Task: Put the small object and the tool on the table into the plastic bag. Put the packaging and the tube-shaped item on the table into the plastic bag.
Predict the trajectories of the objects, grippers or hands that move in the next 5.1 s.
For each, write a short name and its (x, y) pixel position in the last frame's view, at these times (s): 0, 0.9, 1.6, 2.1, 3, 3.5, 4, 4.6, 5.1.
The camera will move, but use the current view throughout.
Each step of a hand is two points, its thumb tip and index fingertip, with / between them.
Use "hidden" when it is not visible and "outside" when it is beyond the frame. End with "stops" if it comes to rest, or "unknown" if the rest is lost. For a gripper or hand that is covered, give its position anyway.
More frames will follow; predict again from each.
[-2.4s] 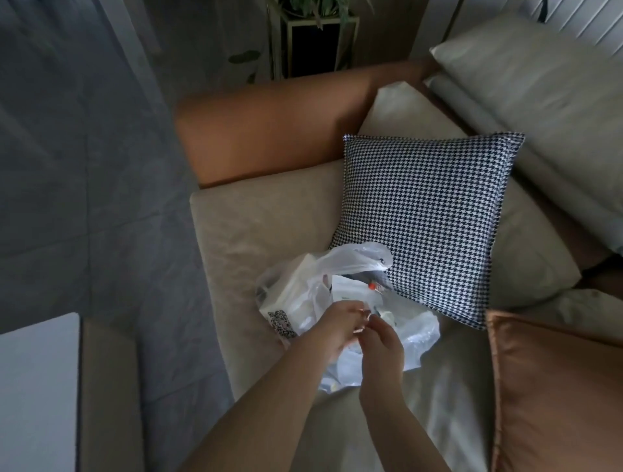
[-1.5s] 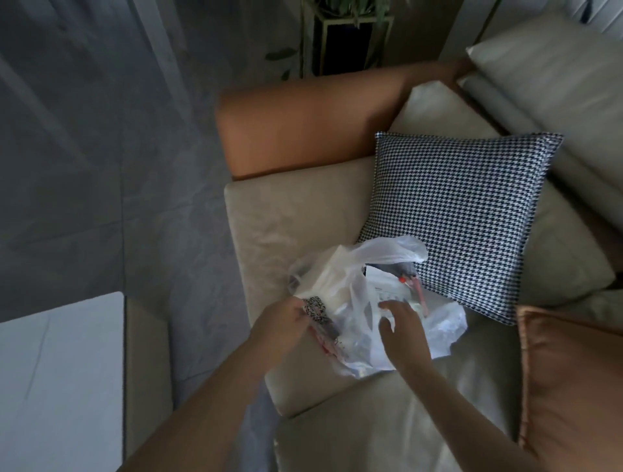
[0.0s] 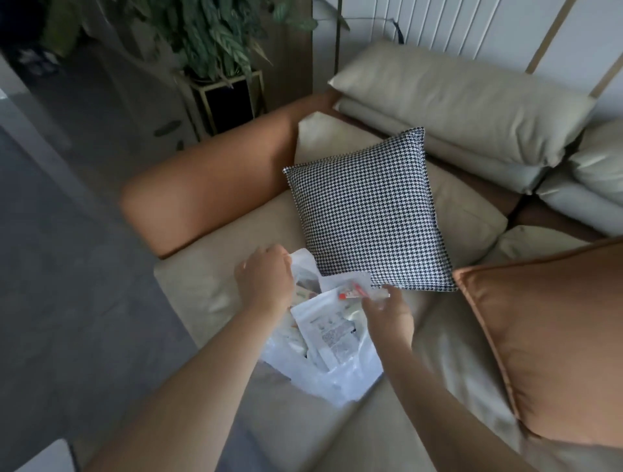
white plastic bag: (321, 336) (300, 338) (325, 321) stops
left hand: (281, 251)/(283, 258) (233, 316)/(239, 285) outside outside unknown
right hand: (362, 295)/(381, 285) (315, 359)/(315, 325) outside outside unknown

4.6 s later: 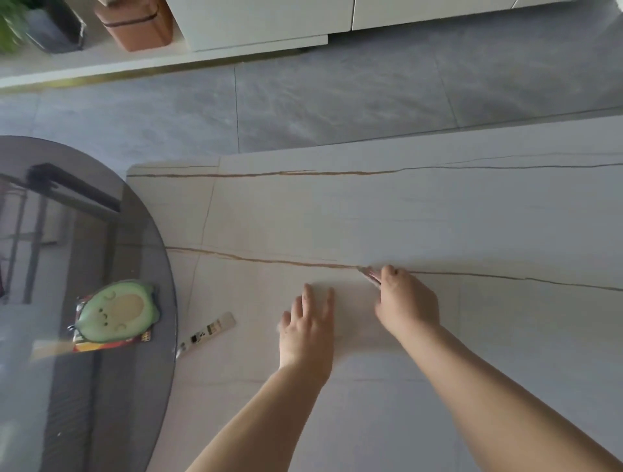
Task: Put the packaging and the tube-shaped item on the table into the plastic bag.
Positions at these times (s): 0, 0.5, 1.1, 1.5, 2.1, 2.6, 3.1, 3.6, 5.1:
small white packet: (317, 302) (300, 326) (273, 365) (249, 399) outside hidden hidden hidden hidden
slim pink tube: (373, 279) (234, 331) (231, 342) (304, 365) hidden hidden hidden hidden hidden
small tube with black label: (205, 334) (205, 334) (207, 354) (283, 363) hidden hidden hidden hidden hidden
left hand: (321, 333)/(327, 279) (229, 415)/(232, 350) (212, 437)/(222, 371) (228, 468)/(244, 381) unknown
right hand: (382, 289)/(385, 277) (235, 326)/(226, 320) (233, 353)/(238, 355) (299, 394)/(308, 382) unknown

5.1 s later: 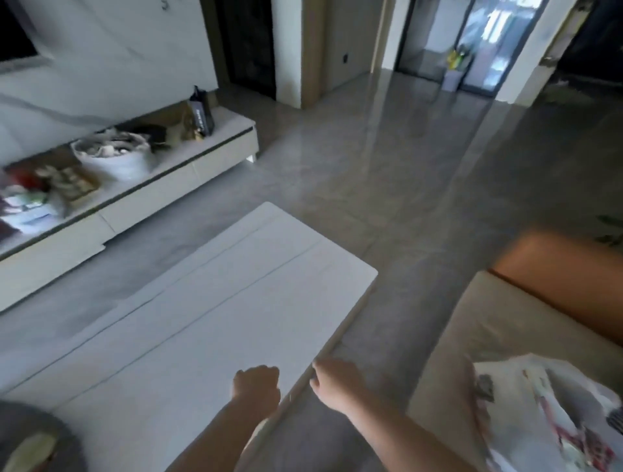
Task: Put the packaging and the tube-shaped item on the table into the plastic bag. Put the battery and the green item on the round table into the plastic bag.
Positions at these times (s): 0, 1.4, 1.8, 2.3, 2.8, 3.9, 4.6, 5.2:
red and yellow battery pack: outside outside outside outside outside (44, 470) outside outside
green avocado-shaped pouch: (29, 453) (29, 453) (29, 453) (29, 453) (29, 452) (35, 461) outside outside
left hand: (276, 380)/(276, 369) outside outside outside outside outside/(13, 449) outside outside
right hand: (314, 371)/(320, 365) outside outside outside outside/(3, 467) (31, 459)/(28, 450) (40, 471)/(44, 461) (68, 464)/(81, 444)

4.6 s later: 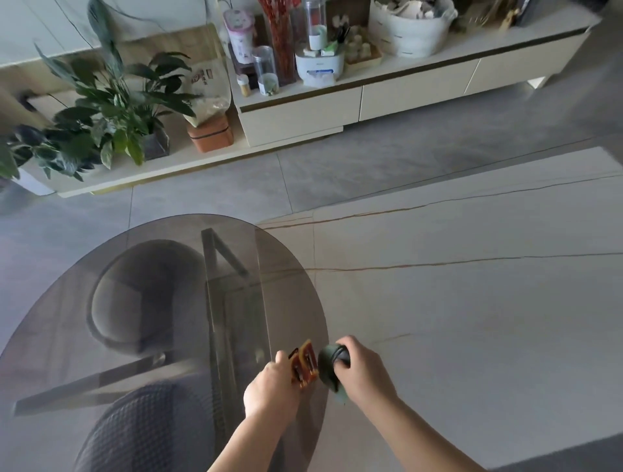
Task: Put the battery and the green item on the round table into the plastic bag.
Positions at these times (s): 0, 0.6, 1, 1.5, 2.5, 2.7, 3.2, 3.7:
red and yellow battery pack: (298, 366) (446, 436) outside hidden hidden hidden hidden hidden
red and yellow battery pack: (308, 363) (452, 434) outside hidden hidden hidden hidden hidden
green avocado-shaped pouch: (333, 368) outside outside hidden hidden hidden hidden hidden
left hand: (297, 376)/(286, 364) (445, 457)/(421, 419) outside unknown
right hand: (339, 354)/(335, 340) outside/(554, 447) outside unknown

